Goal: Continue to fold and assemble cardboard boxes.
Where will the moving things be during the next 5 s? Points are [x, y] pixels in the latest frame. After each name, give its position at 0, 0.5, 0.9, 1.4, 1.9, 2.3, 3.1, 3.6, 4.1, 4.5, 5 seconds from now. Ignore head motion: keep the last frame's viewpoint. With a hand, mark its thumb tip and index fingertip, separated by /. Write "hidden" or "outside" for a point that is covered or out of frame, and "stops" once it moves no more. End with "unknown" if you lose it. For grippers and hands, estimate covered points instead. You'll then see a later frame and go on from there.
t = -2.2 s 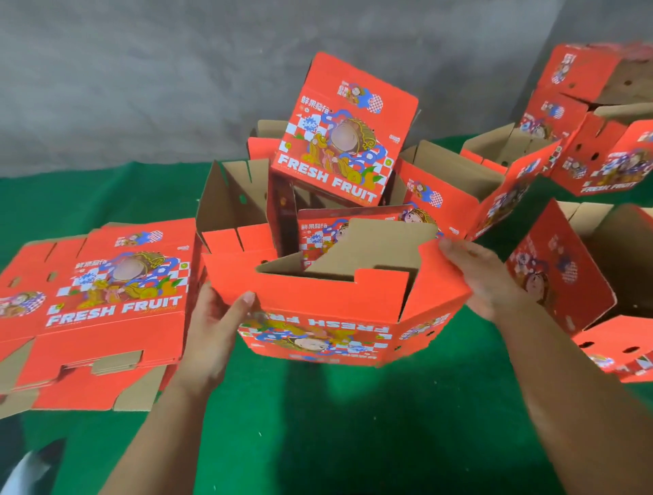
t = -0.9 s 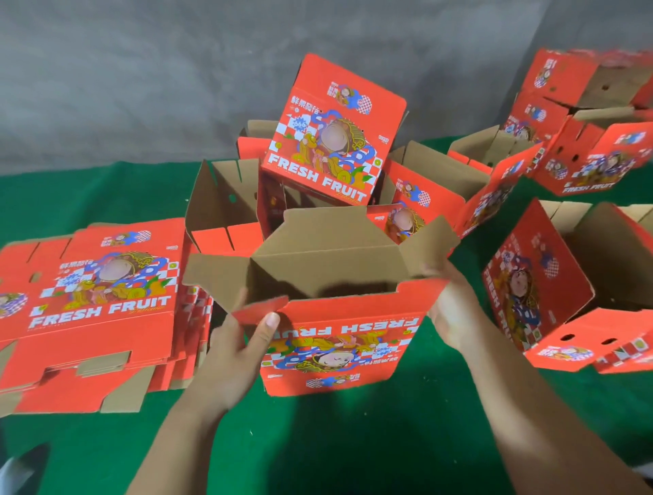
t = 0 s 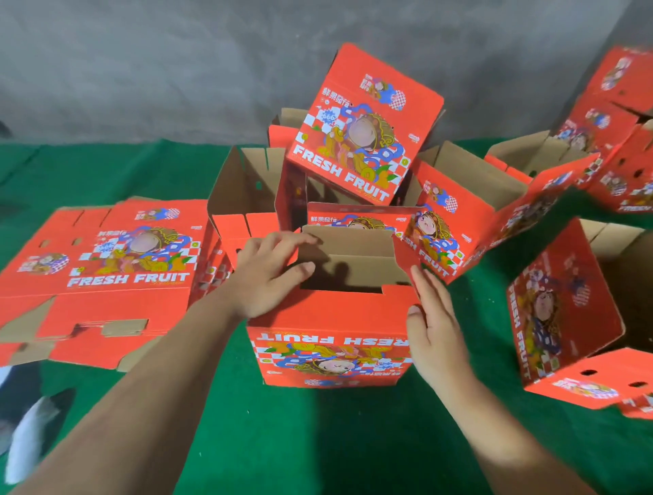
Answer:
red fresh fruit cardboard box: [335, 314] [334, 312] [331, 321] [343, 323] [334, 324] [351, 314] [360, 240] [301, 50] [259, 106] [255, 105] [245, 113]
left hand: [309, 265]/[316, 243] [306, 252]/[318, 235] [296, 264]/[311, 258] [323, 300]/[292, 266] [267, 261]/[284, 281] [263, 295]/[274, 258] [280, 250]/[270, 218] [282, 145]/[247, 99] [246, 171]/[238, 139] [216, 178]/[219, 169] [158, 314]/[156, 297]
right hand: [415, 308]/[413, 267] [399, 303]/[391, 292] [387, 292]/[402, 248] [369, 300]/[392, 255] [379, 270]/[395, 255] [423, 269]/[390, 286] [412, 270]/[419, 255] [284, 131]/[357, 110] [257, 185]/[291, 122] [250, 206]/[257, 157] [160, 317]/[169, 276]

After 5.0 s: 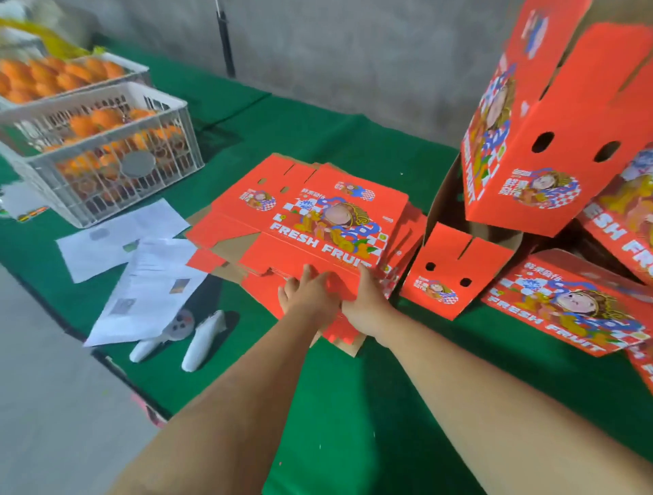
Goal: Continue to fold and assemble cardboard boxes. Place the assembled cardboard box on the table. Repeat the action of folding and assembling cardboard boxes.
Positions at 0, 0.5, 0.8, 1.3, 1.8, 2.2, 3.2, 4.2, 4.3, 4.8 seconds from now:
red fresh fruit cardboard box: [306, 230] [308, 226] [329, 239] [512, 385] [592, 468] [617, 437] [611, 428] [601, 487] [589, 478] [534, 375]
left hand: [335, 295]/[336, 277] [301, 274]/[301, 260] [237, 251]/[214, 247] [418, 335]/[411, 310] [541, 390]/[525, 374] [521, 361]/[535, 371] [636, 392]/[639, 352] [564, 319]/[533, 300] [515, 295]/[496, 282] [509, 313]/[498, 303]
right hand: [339, 301]/[356, 263] [365, 253]/[362, 253] [428, 305]/[423, 292] outside outside outside [644, 424]/outside outside outside outside

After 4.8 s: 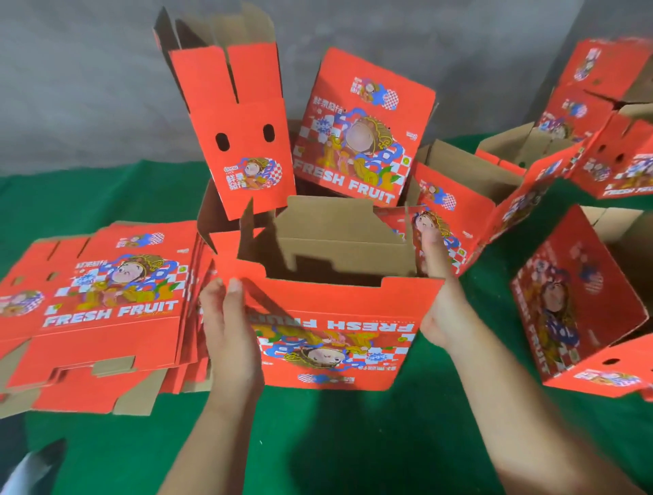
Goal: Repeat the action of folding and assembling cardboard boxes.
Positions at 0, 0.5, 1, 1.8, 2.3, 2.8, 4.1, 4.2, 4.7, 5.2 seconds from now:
red fresh fruit cardboard box: [332, 306] [340, 304] [356, 302] [348, 316] [351, 326] [383, 328] [568, 298] [591, 304] [565, 296] [541, 286]
left hand: [236, 281]/[242, 277] [270, 299]/[272, 289] [274, 301]/[278, 269] [286, 248]/[305, 252] [317, 286]/[297, 262] [291, 246]/[299, 272] [381, 359]/[372, 320] [375, 368]/[369, 335] [376, 373]/[378, 350] [378, 375]/[381, 354]
right hand: [414, 231]/[417, 230] [423, 267]/[421, 254] [410, 288]/[408, 241] [416, 250]/[401, 246] [380, 294]/[389, 268] [456, 250]/[446, 257] [546, 359]/[646, 339] [555, 357]/outside [545, 355]/[649, 338] [503, 336]/[612, 309]

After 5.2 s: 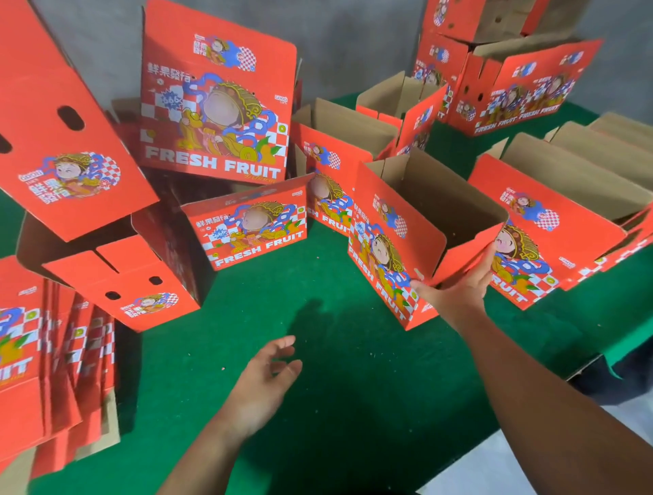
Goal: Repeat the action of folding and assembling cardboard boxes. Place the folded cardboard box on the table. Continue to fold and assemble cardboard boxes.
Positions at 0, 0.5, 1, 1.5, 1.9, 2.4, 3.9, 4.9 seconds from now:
red fresh fruit cardboard box: [423, 237] [506, 211] [468, 242] stops
red fresh fruit cardboard box: [18, 352] [18, 352] [18, 352] [18, 352] outside outside [301, 305] [245, 335]
left hand: [297, 365]/[296, 342] [299, 369]/[299, 349] [284, 339]/[286, 326] [17, 375]/[11, 364] [35, 460]/[10, 418] outside [190, 333]/[201, 311] [195, 297]/[196, 296]
right hand: [407, 288]/[487, 240] [477, 256]/[554, 249] [337, 267]/[383, 255] [40, 375]/[46, 363] outside/[25, 393] [37, 370]/[25, 358] [362, 303]/[374, 249] [156, 325]/[219, 239]

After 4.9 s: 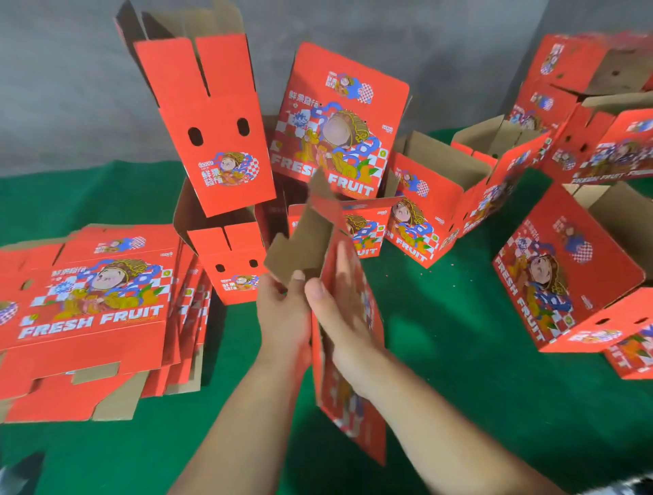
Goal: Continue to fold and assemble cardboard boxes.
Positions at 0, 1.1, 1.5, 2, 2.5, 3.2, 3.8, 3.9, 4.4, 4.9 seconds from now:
red fresh fruit cardboard box: [342, 316] [349, 304] [348, 308] [335, 311] [342, 304] [347, 310] [353, 312] [369, 314] [413, 282] [528, 278]
left hand: [303, 278]/[300, 278] [287, 261]/[286, 253] [285, 294]/[285, 304] [297, 291]/[250, 251] [303, 282]/[302, 253] [315, 265]/[296, 255] [256, 246]/[264, 258] [270, 262]/[273, 272] [338, 303]/[333, 266] [359, 344]/[365, 327]
right hand: [304, 282]/[337, 233] [426, 246]/[408, 207] [451, 230]/[451, 218] [370, 286]/[367, 256] [351, 276]/[368, 223] [384, 246]/[403, 217] [439, 229]/[428, 234] [459, 234]/[439, 244] [461, 310]/[443, 301] [515, 327]/[595, 314]

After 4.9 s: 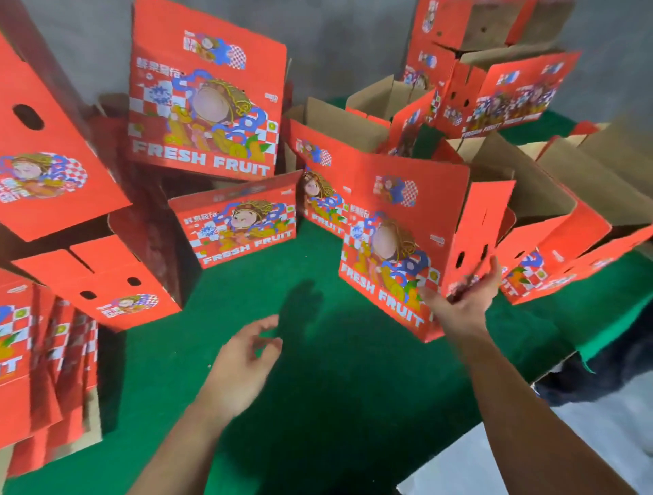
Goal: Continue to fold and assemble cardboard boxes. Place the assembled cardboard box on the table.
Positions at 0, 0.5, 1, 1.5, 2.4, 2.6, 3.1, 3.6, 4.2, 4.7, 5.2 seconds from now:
red fresh fruit cardboard box: [423, 240] [494, 187] [484, 204] [446, 225] stops
red fresh fruit cardboard box: [15, 357] [15, 357] [15, 357] [15, 357] outside outside outside [195, 360] [292, 297] [246, 319] [252, 301]
left hand: [276, 341]/[280, 321] [278, 349]/[287, 330] [278, 365]/[287, 348] [268, 320]/[275, 311] [19, 436]/outside [0, 426]/outside outside [49, 437]/[58, 424] [182, 326]/[184, 317] [140, 310]/[133, 290] [169, 293]/[185, 259]
right hand: [420, 287]/[484, 259] [469, 242]/[526, 232] [459, 259]/[517, 253] [279, 290]/[318, 257] [32, 393]/[46, 379] [40, 379]/[34, 362] [92, 350]/[74, 348] [301, 328]/[297, 329] [412, 257]/[369, 249] [306, 287]/[323, 231] [183, 323]/[270, 243]

